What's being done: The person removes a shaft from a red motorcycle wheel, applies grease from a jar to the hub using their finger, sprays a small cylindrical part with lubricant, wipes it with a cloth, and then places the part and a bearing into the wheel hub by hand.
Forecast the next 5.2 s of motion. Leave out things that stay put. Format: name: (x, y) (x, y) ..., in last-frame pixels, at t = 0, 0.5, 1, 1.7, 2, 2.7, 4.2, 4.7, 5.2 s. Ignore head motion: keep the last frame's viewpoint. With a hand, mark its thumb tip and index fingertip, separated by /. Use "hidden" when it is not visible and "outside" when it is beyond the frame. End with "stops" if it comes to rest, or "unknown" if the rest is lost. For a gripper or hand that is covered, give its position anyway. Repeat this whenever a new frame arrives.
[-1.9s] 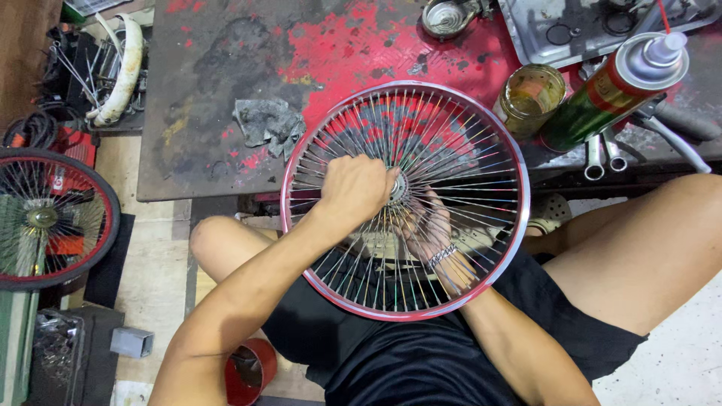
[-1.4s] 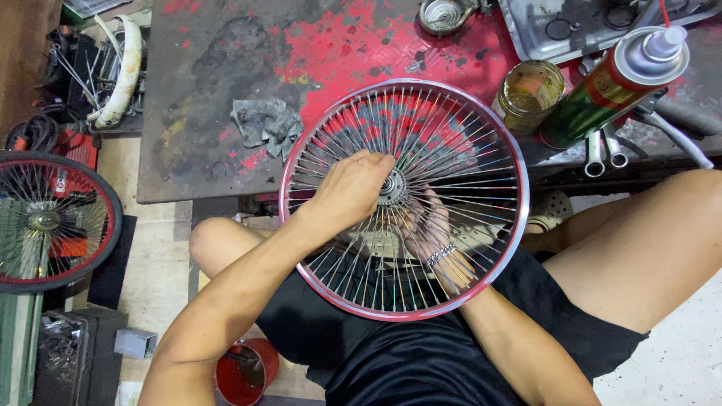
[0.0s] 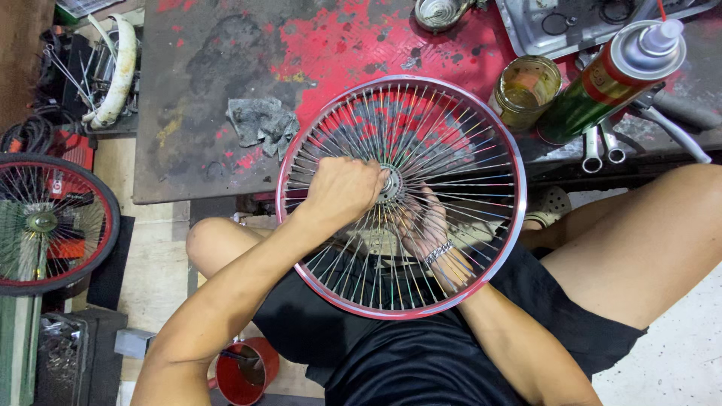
red-rimmed spoked wheel: (400, 195) (401, 194) (401, 196) (398, 196) (393, 196) (400, 216) (411, 194) stops
metal axle shaft with nut: hidden hidden hidden hidden (388, 185) (391, 207) (391, 184) (392, 190) (395, 189)
left hand: (386, 176)/(368, 177) (385, 182)/(371, 171) (385, 185)/(371, 171) (387, 181)/(370, 179) (391, 178)/(368, 184) (439, 121)/(422, 110) (396, 192)/(395, 171) (403, 197)/(383, 187) (404, 196)/(392, 185)
right hand: (425, 185)/(403, 193) (425, 185)/(402, 191) (424, 184)/(409, 191) (425, 189)/(398, 187) (477, 186)/(448, 189) (451, 161)/(451, 145) (407, 203)/(401, 185) stops

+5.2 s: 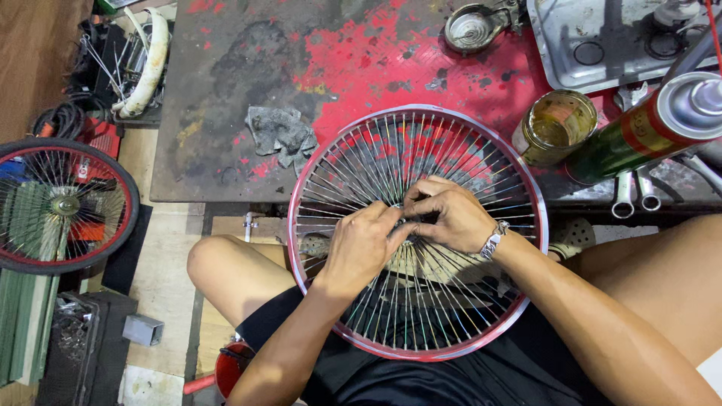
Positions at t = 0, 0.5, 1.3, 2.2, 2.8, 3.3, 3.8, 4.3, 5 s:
metal axle shaft with nut: (402, 221) (402, 221) (403, 222) (407, 219) (400, 219) (394, 219) (390, 211) stops
left hand: (410, 230)/(399, 216) (397, 238)/(414, 225) (406, 233)/(409, 201) (408, 230)/(404, 211) (405, 233)/(413, 220) (397, 232)/(401, 207) (403, 222)/(405, 204) (402, 222)/(403, 205) (407, 225)/(407, 204)
right hand: (412, 234)/(404, 214) (415, 232)/(408, 216) (412, 235)/(404, 213) (412, 233)/(405, 210) (412, 231)/(409, 210) (421, 240)/(398, 208) (402, 222)/(423, 213) (402, 224)/(420, 209) (409, 232)/(424, 207)

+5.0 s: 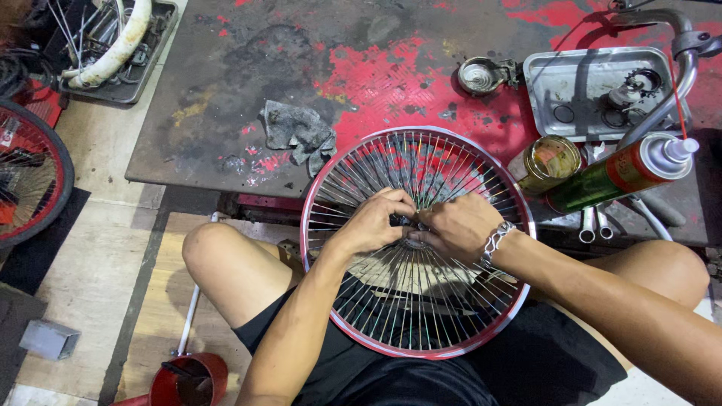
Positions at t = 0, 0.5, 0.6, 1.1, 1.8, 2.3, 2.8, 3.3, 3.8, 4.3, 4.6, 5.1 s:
left hand: (411, 236)/(413, 218) (413, 237)/(412, 218) (412, 237)/(416, 217) (404, 236)/(413, 218) (402, 235)/(412, 216) (400, 234)/(411, 217) (398, 233)/(413, 218) (400, 233)/(411, 217) (404, 233)/(413, 216) (427, 242)/(412, 219) (414, 241)/(428, 233) (414, 244)/(425, 239)
right hand: (417, 241)/(429, 222) (420, 238)/(413, 208) (414, 234)/(419, 213) (415, 236)/(422, 210) (413, 237)/(422, 212) (408, 228)/(425, 217) (413, 238)/(429, 216) (412, 229)/(427, 215) (406, 231)/(434, 224) (441, 201)/(446, 196) (441, 204)/(425, 194) (442, 201)/(418, 198)

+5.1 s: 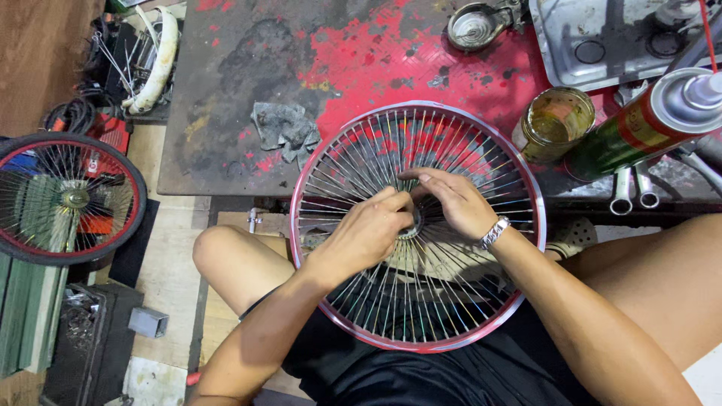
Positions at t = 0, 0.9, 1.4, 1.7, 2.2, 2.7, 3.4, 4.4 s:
left hand: (398, 230)/(410, 223) (397, 235)/(412, 229) (400, 235)/(416, 223) (402, 231)/(413, 225) (402, 241)/(411, 239) (408, 245)/(413, 240) (413, 222)/(403, 204) (412, 221)/(400, 208)

